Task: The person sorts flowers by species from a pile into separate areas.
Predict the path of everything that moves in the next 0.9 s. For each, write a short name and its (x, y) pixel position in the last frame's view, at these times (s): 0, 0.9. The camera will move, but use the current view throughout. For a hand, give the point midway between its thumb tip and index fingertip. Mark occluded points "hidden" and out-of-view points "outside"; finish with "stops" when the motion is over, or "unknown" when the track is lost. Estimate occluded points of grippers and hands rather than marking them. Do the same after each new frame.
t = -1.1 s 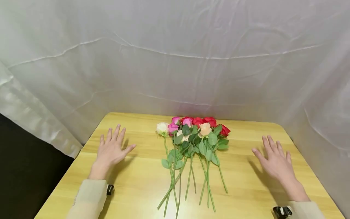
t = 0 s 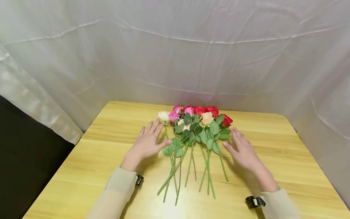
left hand: (168, 130) (181, 143)
right hand: (229, 135) (211, 144)

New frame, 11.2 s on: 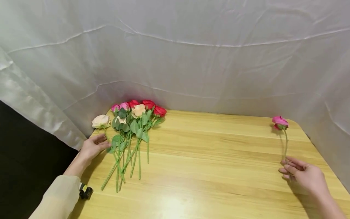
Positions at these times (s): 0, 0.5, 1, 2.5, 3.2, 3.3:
pink rose with bare stem: (287, 145) (287, 144) (282, 143) (279, 142) stops
cream rose with bare stem: (110, 145) (111, 143) (111, 142) (102, 124) (100, 111) (106, 111)
left hand: (110, 138) (112, 137) (112, 135) (103, 120) (101, 106) (107, 107)
right hand: (287, 160) (289, 154) (288, 153) (281, 143) (274, 147) (273, 147)

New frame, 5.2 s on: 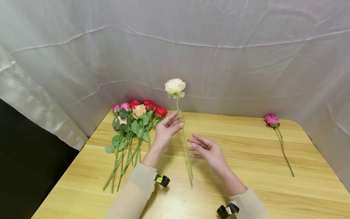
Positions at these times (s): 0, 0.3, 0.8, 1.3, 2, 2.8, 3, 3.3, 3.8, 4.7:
cream rose with bare stem: (182, 122) (184, 125) (186, 129) (194, 127) (229, 127) (253, 138) (251, 140) (248, 143) (249, 144) (246, 147)
left hand: (181, 118) (184, 119) (186, 122) (186, 121) (164, 126) (150, 135) (151, 135) (150, 135) (149, 135) (154, 131)
right hand: (193, 140) (189, 143) (189, 146) (197, 144) (229, 144) (254, 149) (253, 151) (250, 154) (253, 155) (249, 157)

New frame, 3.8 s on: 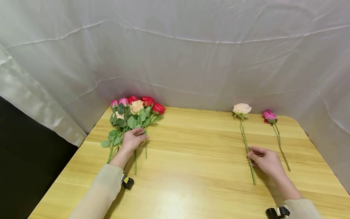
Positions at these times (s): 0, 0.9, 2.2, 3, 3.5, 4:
red rose with leaves: (146, 125) (150, 123) (154, 121) (166, 117) (180, 118) (188, 120)
left hand: (146, 132) (152, 128) (154, 124) (168, 124) (181, 124) (189, 127)
right hand: (249, 151) (245, 153) (242, 136) (213, 130) (195, 138) (191, 143)

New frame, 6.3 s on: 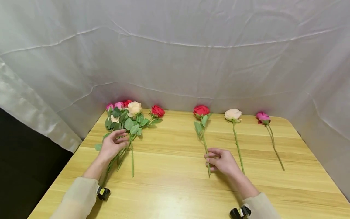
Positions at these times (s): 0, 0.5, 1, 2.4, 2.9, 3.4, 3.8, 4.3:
peach rose with leaves: (130, 127) (130, 127) (131, 128) (133, 124) (145, 121) (164, 120) (175, 120) (179, 121)
left hand: (128, 136) (131, 138) (132, 139) (131, 131) (143, 128) (164, 129) (174, 128) (178, 129)
right hand: (208, 154) (206, 155) (205, 156) (207, 142) (198, 136) (187, 139) (181, 143) (179, 146)

